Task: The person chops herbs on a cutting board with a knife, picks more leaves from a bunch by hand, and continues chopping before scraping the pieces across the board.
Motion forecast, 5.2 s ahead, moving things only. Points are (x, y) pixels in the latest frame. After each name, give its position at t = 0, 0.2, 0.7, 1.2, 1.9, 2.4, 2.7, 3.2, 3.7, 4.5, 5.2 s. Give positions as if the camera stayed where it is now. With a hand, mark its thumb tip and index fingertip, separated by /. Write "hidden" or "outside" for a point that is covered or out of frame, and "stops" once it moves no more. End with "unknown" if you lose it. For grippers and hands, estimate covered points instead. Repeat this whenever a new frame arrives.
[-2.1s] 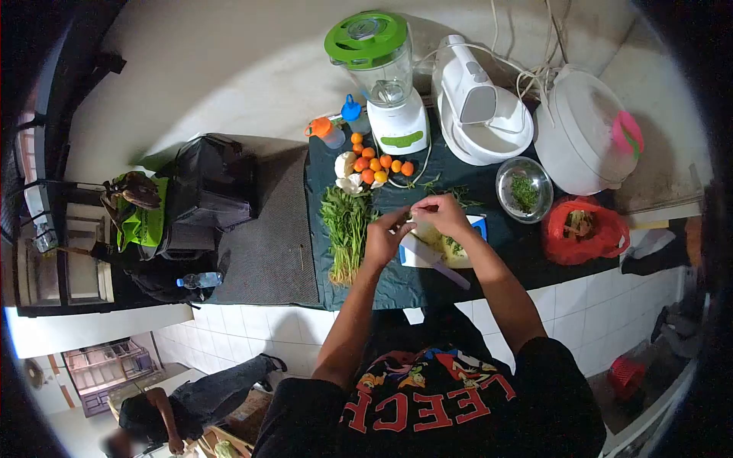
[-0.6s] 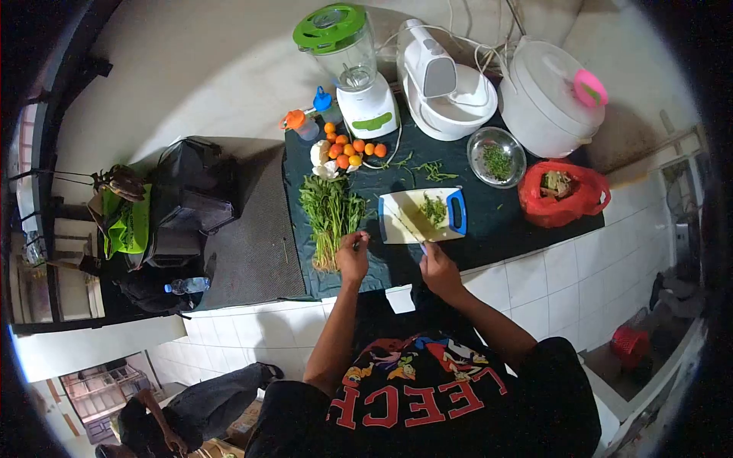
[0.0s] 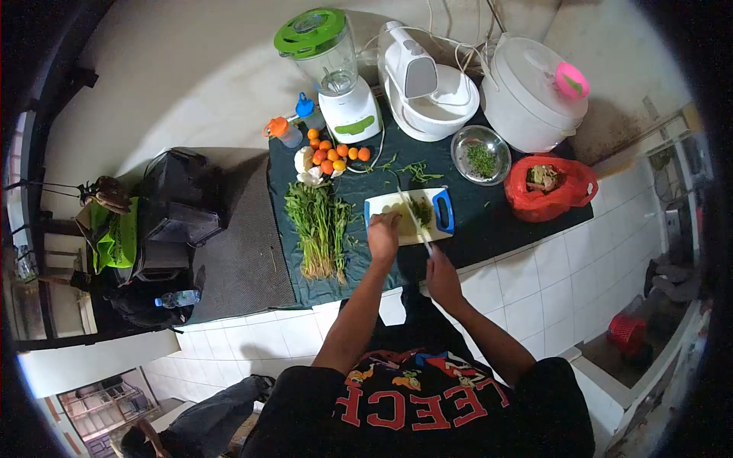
kitchen knife with lilac handle: (418, 224) (413, 232) (410, 225) (410, 227) (401, 220) (400, 220) (398, 221) (397, 222) (397, 223) (395, 226) (388, 216)
right hand: (429, 258)/(434, 243) (424, 263)/(429, 248) (417, 254)/(421, 237) (416, 253)/(419, 238) (411, 248)/(416, 232) (409, 246)/(412, 229) (407, 245)/(410, 230) (406, 244)/(408, 230) (403, 245)/(408, 229) (403, 250)/(408, 237) (397, 239)/(404, 223)

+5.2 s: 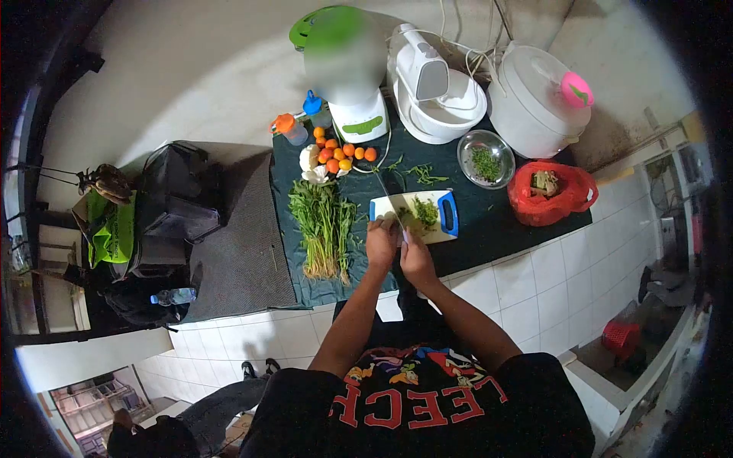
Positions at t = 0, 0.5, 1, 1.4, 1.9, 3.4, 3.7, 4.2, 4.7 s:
left hand: (396, 223)/(394, 219) (395, 226)/(394, 224) (395, 227)/(393, 223) (395, 225)/(393, 221) (395, 228)/(394, 223) (391, 229)/(390, 223) (392, 229)/(391, 222) (399, 224)/(398, 218) (384, 227)/(386, 206)
right hand: (404, 240)/(410, 223) (404, 242)/(409, 226) (405, 241)/(411, 224) (402, 239)/(406, 224) (403, 241)/(406, 227) (394, 252)/(402, 238) (397, 254)/(403, 240) (410, 247)/(417, 236) (420, 253)/(421, 237)

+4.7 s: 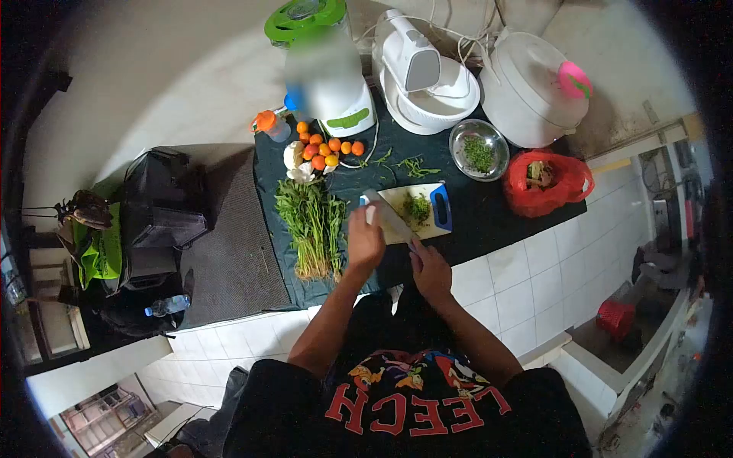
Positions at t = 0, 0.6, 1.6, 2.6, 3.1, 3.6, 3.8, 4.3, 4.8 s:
kitchen knife with lilac handle: (400, 226) (435, 232) (435, 247) stops
small bundle of green herb sprigs: (420, 169) (420, 169) (422, 169) (426, 201) (417, 210) (417, 210) (425, 203) (431, 206) (435, 212)
left hand: (376, 226)/(378, 205) (402, 229)/(412, 209) (393, 237)/(394, 231) (413, 192)/(423, 196) (408, 192)/(414, 193) (399, 188)/(404, 186) (410, 193)/(414, 189) (425, 197)/(431, 194) (430, 205)/(436, 200)
right hand: (415, 252)/(415, 236) (437, 256)/(431, 241) (429, 174)/(431, 170) (433, 193)/(431, 189) (421, 207)/(420, 201) (430, 209)/(427, 203) (439, 189)/(433, 185) (436, 197)/(437, 188) (442, 210)/(441, 204)

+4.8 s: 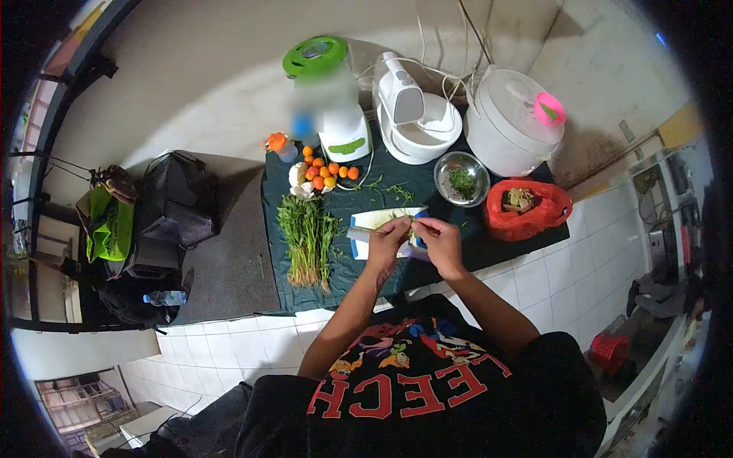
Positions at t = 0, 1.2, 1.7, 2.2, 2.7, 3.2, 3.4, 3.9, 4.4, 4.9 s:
small bundle of green herb sprigs: (410, 226) (397, 232) (397, 236) (399, 242) (391, 251) (381, 259) (378, 260) (389, 225) (401, 230) (403, 230)
left hand: (405, 217)/(411, 215) (397, 228)/(402, 230) (391, 236)/(396, 237) (392, 236)/(393, 245) (386, 241)/(390, 245) (378, 253)/(387, 239) (381, 249)/(388, 240) (397, 238)/(385, 214) (399, 237)/(399, 227) (396, 233)/(395, 225)
right hand: (414, 222)/(415, 218) (404, 223)/(400, 216) (402, 224)/(397, 223) (399, 231)/(395, 227) (393, 239)/(390, 234) (384, 253)/(377, 245) (384, 248)/(380, 246) (397, 224)/(393, 219) (413, 225)/(409, 220) (414, 223)/(412, 218)

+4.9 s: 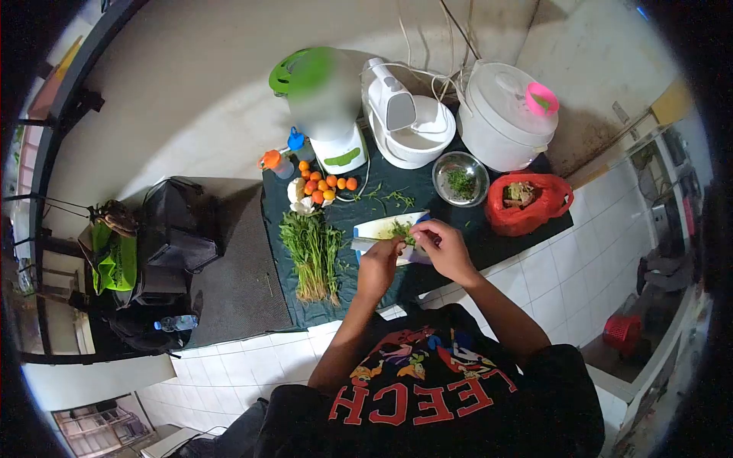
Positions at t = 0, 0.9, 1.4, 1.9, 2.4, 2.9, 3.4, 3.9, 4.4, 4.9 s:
kitchen knife with lilac handle: (404, 253) (404, 253) (404, 253) (404, 253) (398, 252) (399, 254) (394, 268) (402, 256) (397, 260) (395, 257)
small bundle of green herb sprigs: (407, 239) (396, 233) (397, 243) (406, 267) (368, 273) (365, 272) (337, 249) (377, 244) stops
left hand: (400, 243)/(398, 235) (383, 228)/(394, 225) (394, 242)/(397, 242) (408, 271)/(404, 262) (373, 265)/(370, 266) (366, 268)/(364, 266) (343, 242)/(341, 242) (384, 244)/(382, 239) (385, 245)/(382, 241) (386, 247)/(383, 245)
right hand: (417, 232)/(414, 227) (399, 242)/(398, 236) (404, 246)/(402, 237) (413, 268)/(413, 264) (421, 259)/(422, 255) (411, 272)/(417, 267) (412, 292)/(416, 283) (415, 281)/(420, 271) (411, 294)/(414, 279) (404, 287)/(409, 273)

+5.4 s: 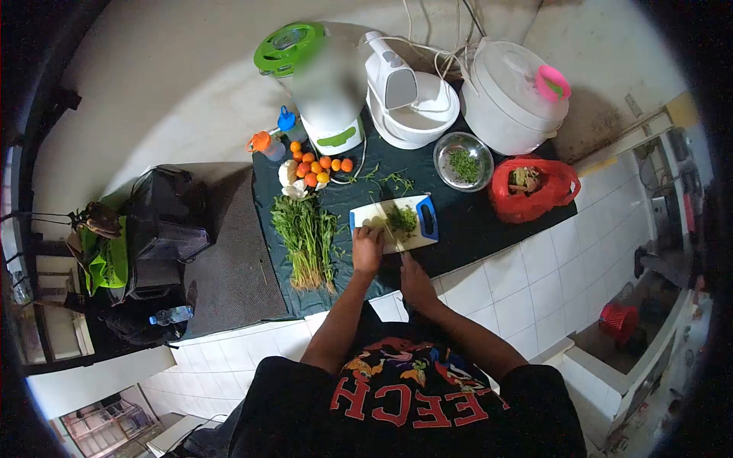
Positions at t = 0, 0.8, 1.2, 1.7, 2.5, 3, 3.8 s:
kitchen knife with lilac handle: (394, 238) (389, 240) (387, 240) (385, 242) (380, 229) (379, 231) (383, 238)
right hand: (403, 265)/(406, 248) (399, 268)/(402, 253) (396, 267)/(402, 248) (396, 271)/(399, 255) (389, 256)/(393, 240) (387, 255)/(391, 237) (389, 266)/(393, 249)

